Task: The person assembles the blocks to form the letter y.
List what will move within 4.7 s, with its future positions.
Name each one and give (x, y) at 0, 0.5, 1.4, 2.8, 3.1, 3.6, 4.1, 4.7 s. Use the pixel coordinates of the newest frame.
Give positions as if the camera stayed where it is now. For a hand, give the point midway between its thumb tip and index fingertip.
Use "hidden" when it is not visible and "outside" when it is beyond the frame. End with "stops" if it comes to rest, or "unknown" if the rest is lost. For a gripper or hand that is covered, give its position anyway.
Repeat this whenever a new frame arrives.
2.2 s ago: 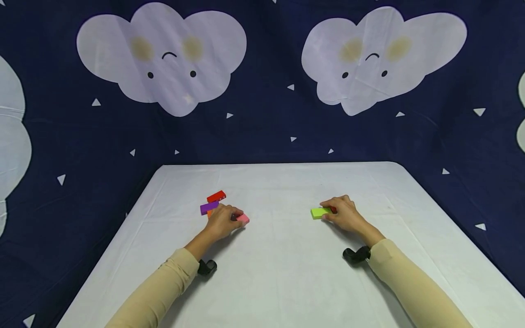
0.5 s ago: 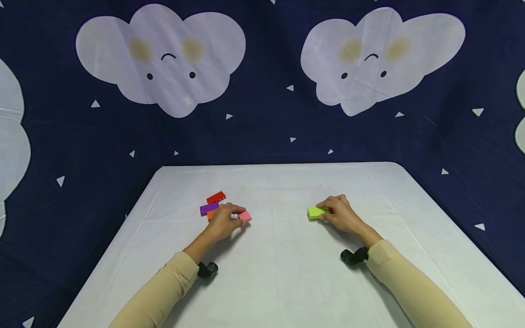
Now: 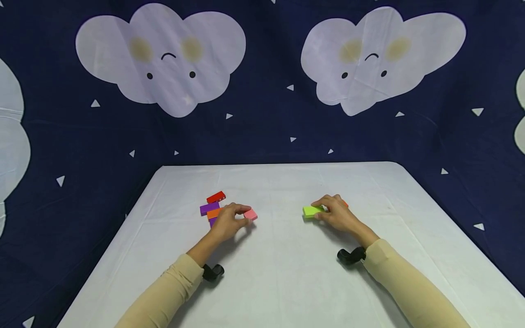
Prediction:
pink block: (250, 214) (257, 215) (271, 220) (279, 220) (279, 220) (281, 221) stops
lime green block: (313, 211) (309, 210) (303, 211) (297, 213) (295, 214) stops
left hand: (251, 215) (259, 217) (273, 221) (280, 223) (281, 222) (284, 223) (284, 225) (281, 223)
right hand: (314, 211) (312, 210) (305, 211) (297, 213) (296, 214) stops

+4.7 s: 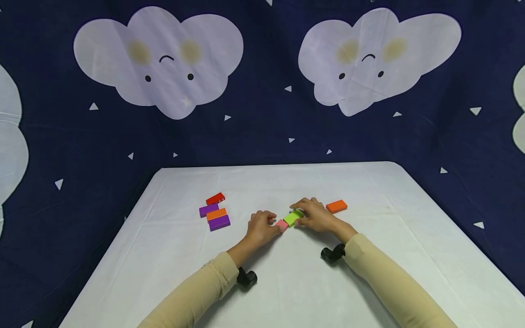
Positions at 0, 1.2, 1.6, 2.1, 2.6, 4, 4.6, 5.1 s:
right hand: (293, 216) (298, 214) (296, 215) (295, 214) (294, 214) (313, 202) (326, 200) (331, 201)

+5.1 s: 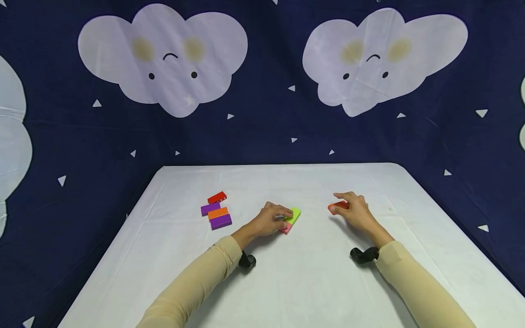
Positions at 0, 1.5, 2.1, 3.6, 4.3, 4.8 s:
orange block: (339, 207) (339, 207) (338, 207) (315, 200) (306, 202) (304, 204)
right hand: (334, 201) (339, 206) (341, 207) (318, 200) (309, 202) (307, 204)

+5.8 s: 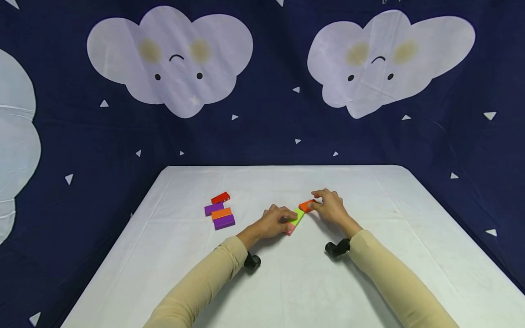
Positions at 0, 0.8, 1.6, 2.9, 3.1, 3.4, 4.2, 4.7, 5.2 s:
left hand: (295, 223) (295, 223) (296, 223) (296, 223) (296, 223) (296, 223) (283, 213) (270, 211) (256, 206)
right hand: (312, 199) (312, 203) (309, 202) (307, 201) (308, 199) (309, 200) (301, 209) (297, 212) (296, 213)

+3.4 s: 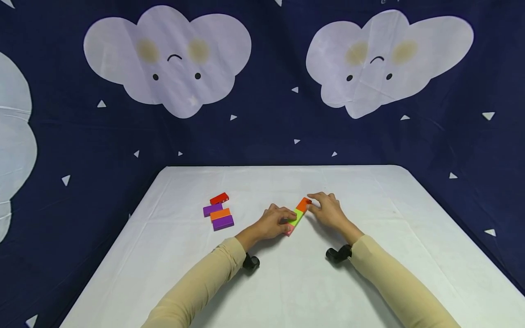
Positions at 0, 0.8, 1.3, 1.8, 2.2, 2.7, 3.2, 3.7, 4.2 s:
left hand: (295, 224) (282, 214) (269, 211) (255, 207) (248, 208) (229, 212) (219, 220) (212, 225) (215, 225)
right hand: (308, 200) (300, 209) (296, 212) stops

